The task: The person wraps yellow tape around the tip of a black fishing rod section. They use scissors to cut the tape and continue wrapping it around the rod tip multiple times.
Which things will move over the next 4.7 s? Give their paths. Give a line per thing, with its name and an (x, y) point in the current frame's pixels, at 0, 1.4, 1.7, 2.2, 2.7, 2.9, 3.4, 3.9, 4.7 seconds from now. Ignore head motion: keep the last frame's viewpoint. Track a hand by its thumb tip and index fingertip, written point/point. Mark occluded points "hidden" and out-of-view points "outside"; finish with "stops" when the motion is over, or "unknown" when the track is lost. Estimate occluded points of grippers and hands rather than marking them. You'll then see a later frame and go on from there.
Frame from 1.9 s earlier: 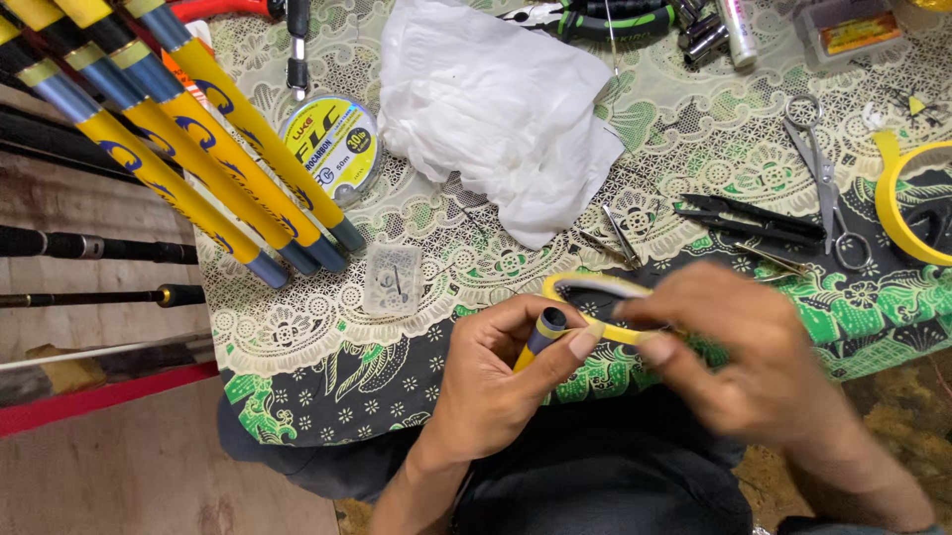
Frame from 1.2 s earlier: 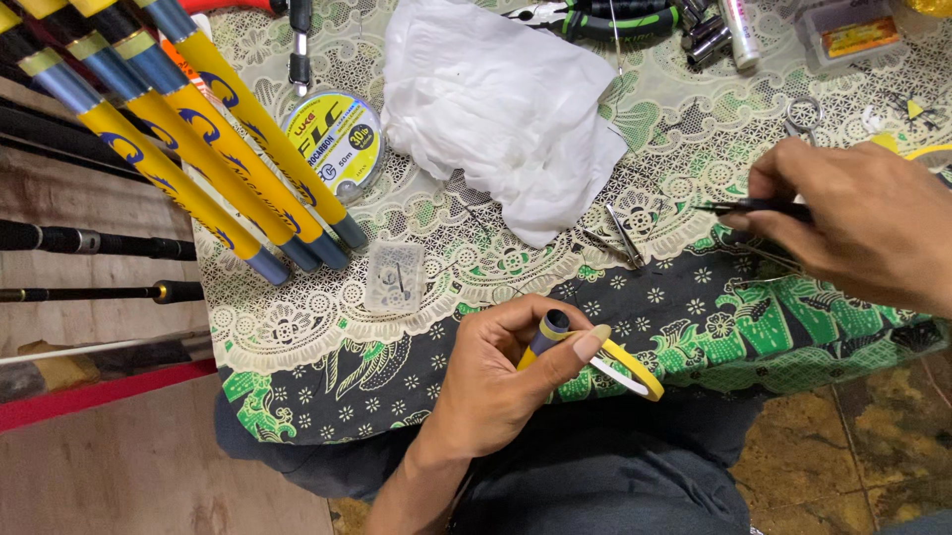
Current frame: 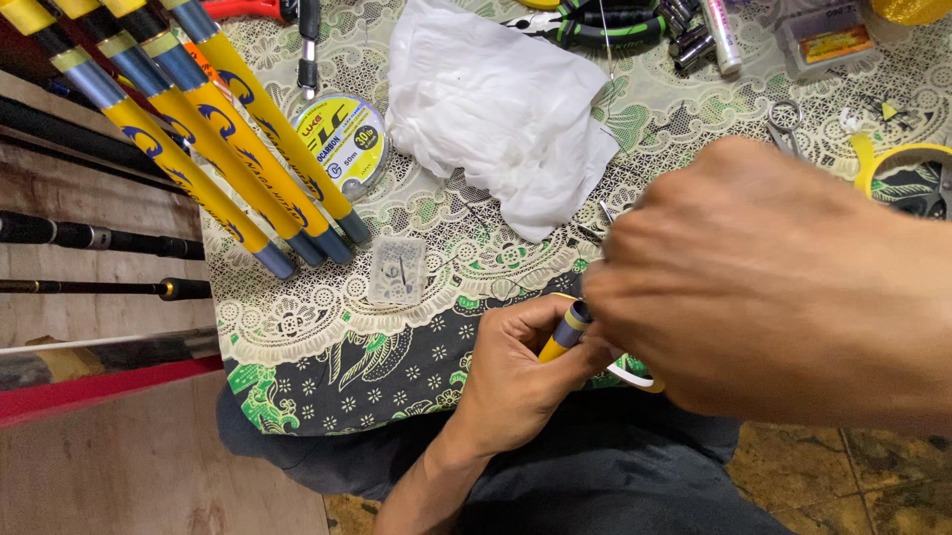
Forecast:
thin yellow tape roll: (637, 374) (658, 264) (699, 235) (709, 237) (664, 260) (655, 264) (620, 298) (619, 278) (620, 201)
black and yellow telescopic fishing rod: (567, 330) (542, 303) (546, 306) (572, 308) (559, 361) (553, 364) (543, 387) (545, 372) (544, 309)
left hand: (620, 347)/(598, 358) (544, 320)/(560, 316) (545, 317)/(572, 315) (568, 320)/(596, 333) (573, 324)/(589, 351) (563, 322)/(589, 347) (549, 344)/(578, 368) (554, 326)/(565, 359) (548, 270)/(566, 292)
right hand: (665, 315)/(718, 337) (716, 283)/(670, 308) (749, 277)/(717, 283) (652, 309)/(712, 302) (598, 325)/(664, 334) (589, 322)/(591, 331) (574, 351)/(620, 368) (578, 328)/(632, 345) (578, 252)/(631, 259)

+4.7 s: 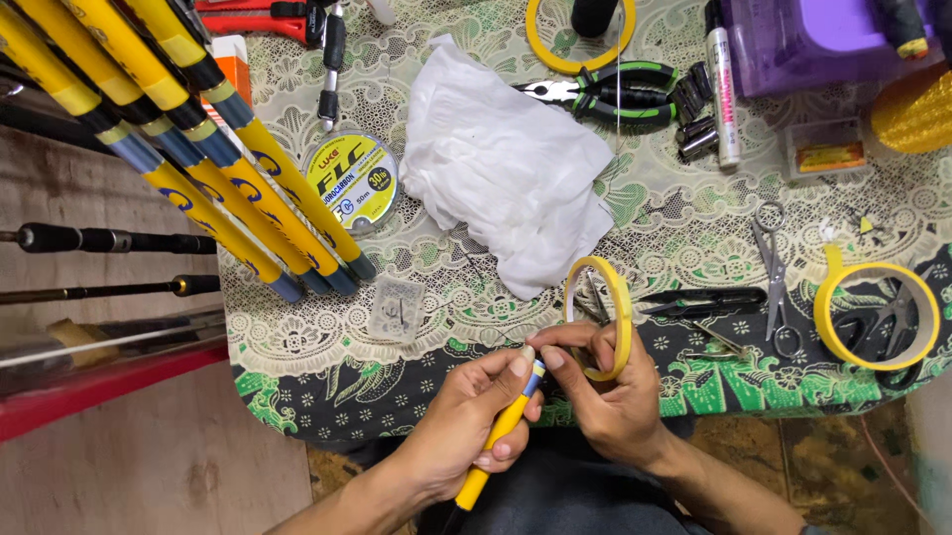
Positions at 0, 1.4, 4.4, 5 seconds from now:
thin yellow tape roll: (598, 318) (709, 210) hidden (586, 336)
black and yellow telescopic fishing rod: (519, 403) (510, 420) (510, 450) (495, 451)
left hand: (528, 367)/(541, 384) (501, 416)/(528, 403) (480, 475)/(512, 451) (491, 435)/(521, 411)
right hand: (556, 357)/(599, 373) (638, 229)/(692, 259) unknown

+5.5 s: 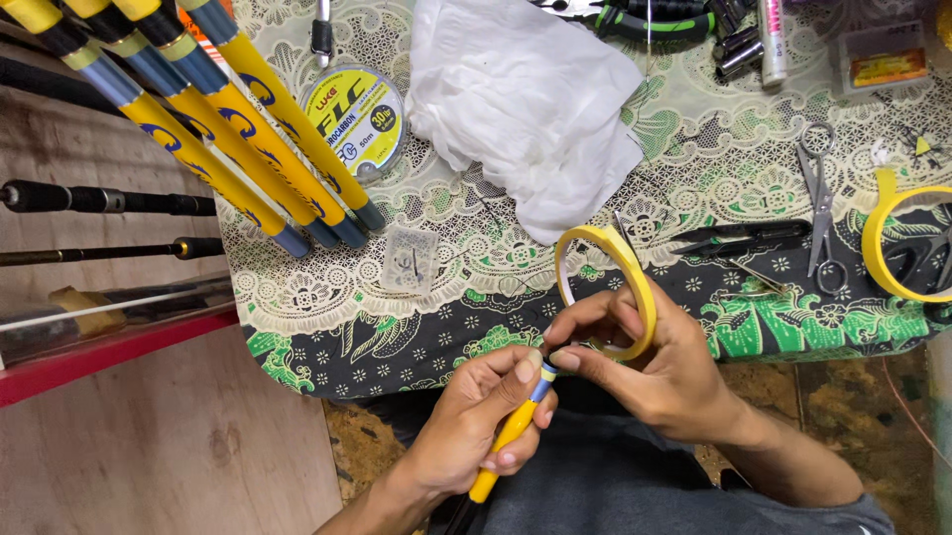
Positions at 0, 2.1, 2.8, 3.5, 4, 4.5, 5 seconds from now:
thin yellow tape roll: (605, 293) hidden (625, 280) (611, 295) (616, 286) (638, 275) (628, 285)
left hand: (535, 373)/(543, 390) (513, 431)/(540, 411) (523, 402)/(547, 382) (521, 389)/(546, 371) (523, 390)/(547, 375) (528, 402)/(547, 387) (526, 397)/(553, 375)

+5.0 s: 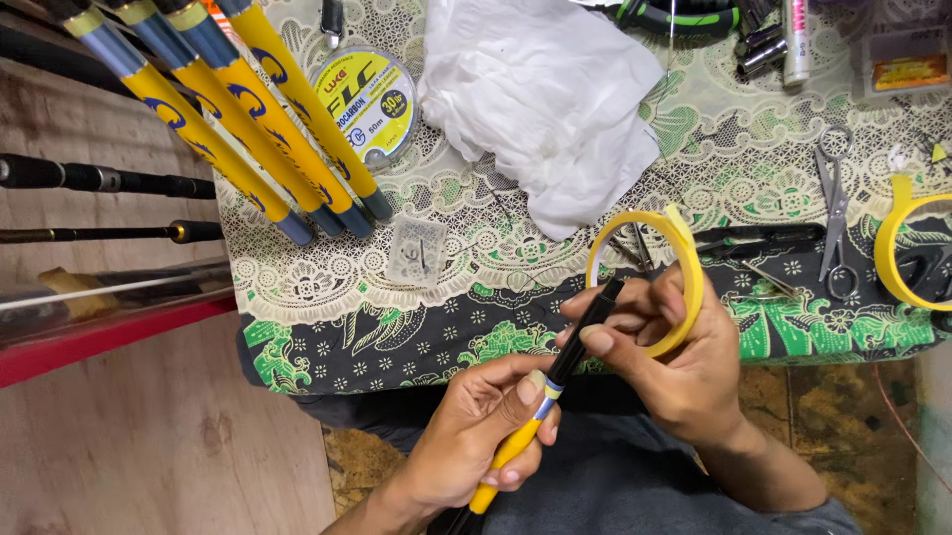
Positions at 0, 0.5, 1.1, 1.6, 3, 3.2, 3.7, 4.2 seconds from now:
thin yellow tape roll: (646, 284) (678, 233) (642, 241) (635, 245) (648, 258) (648, 259) (635, 279) (629, 281)
black and yellow telescopic fishing rod: (543, 409) (557, 372) (538, 366) (538, 369) (583, 350) (565, 354) (545, 331) (539, 345)
left hand: (535, 395)/(562, 373) (548, 358)/(570, 341) (531, 356)/(558, 338) (532, 358)/(555, 354) (594, 338)/(592, 285) (596, 336)/(593, 281) (562, 324)/(569, 288) (566, 333)/(566, 308)
right hand: (597, 341)/(666, 324) (607, 298)/(687, 283) (584, 308)/(651, 288) (583, 300)/(649, 286) (609, 289)/(666, 286) (612, 292)/(667, 288) (700, 279)/(670, 291) (672, 291)/(652, 278)

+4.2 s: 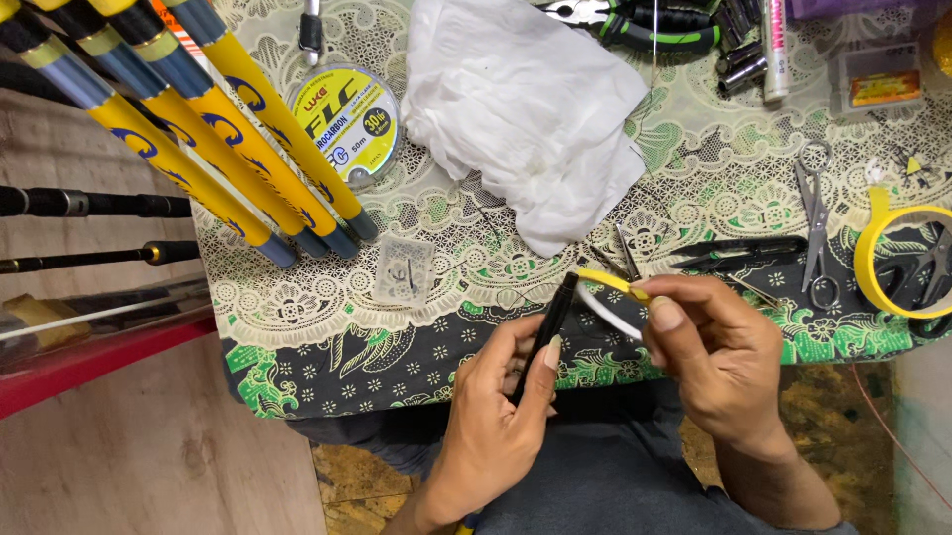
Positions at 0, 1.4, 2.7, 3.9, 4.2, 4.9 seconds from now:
thin yellow tape roll: (617, 305) (619, 343) (623, 342) (621, 323) stops
right hand: (660, 315)/(640, 301) (579, 348)/(588, 354) (582, 345)/(591, 352) (608, 341)/(592, 313) (604, 337)/(596, 314) (624, 337)/(634, 359)

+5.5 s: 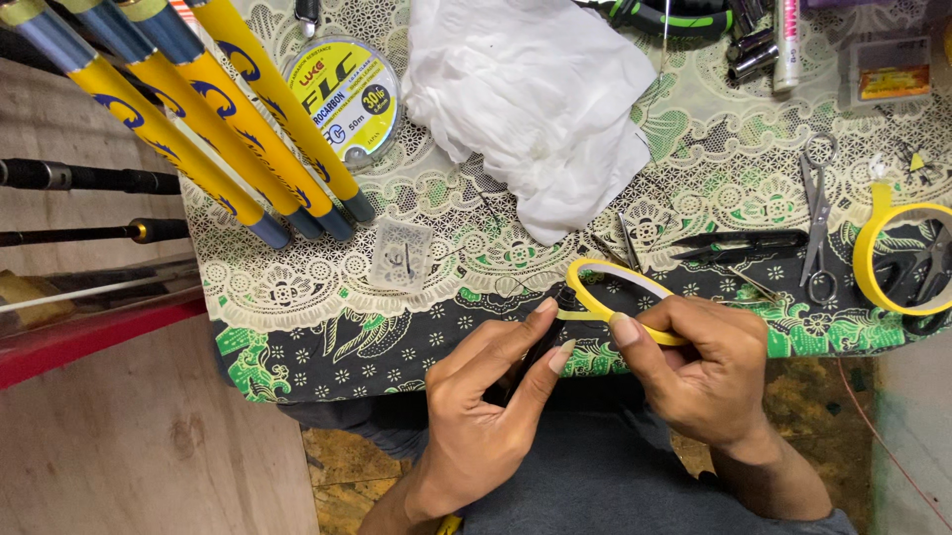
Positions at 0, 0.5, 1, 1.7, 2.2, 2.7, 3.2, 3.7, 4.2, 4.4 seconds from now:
thin yellow tape roll: (631, 302) (595, 301) (635, 312) (633, 310) (619, 318) (609, 322) (572, 334) (585, 362) (588, 363) (595, 359)
black and yellow telescopic fishing rod: (530, 366) (524, 373) (524, 375) (506, 423) (502, 426) (500, 425) (490, 401) (503, 393) (509, 386) (513, 385)
left hand: (562, 361)/(551, 311) (557, 371)/(544, 319) (558, 374)/(546, 327) (531, 382)/(547, 324) (542, 383)/(542, 379) (557, 359)/(564, 396) (554, 364)/(552, 368) (560, 370)/(559, 369) stops
right hand: (620, 323)/(636, 357) (592, 344)/(599, 355) (622, 336)/(656, 370) (620, 331)/(652, 369) (602, 341)/(639, 381) (591, 345)/(631, 385) (566, 382)/(575, 380) unknown

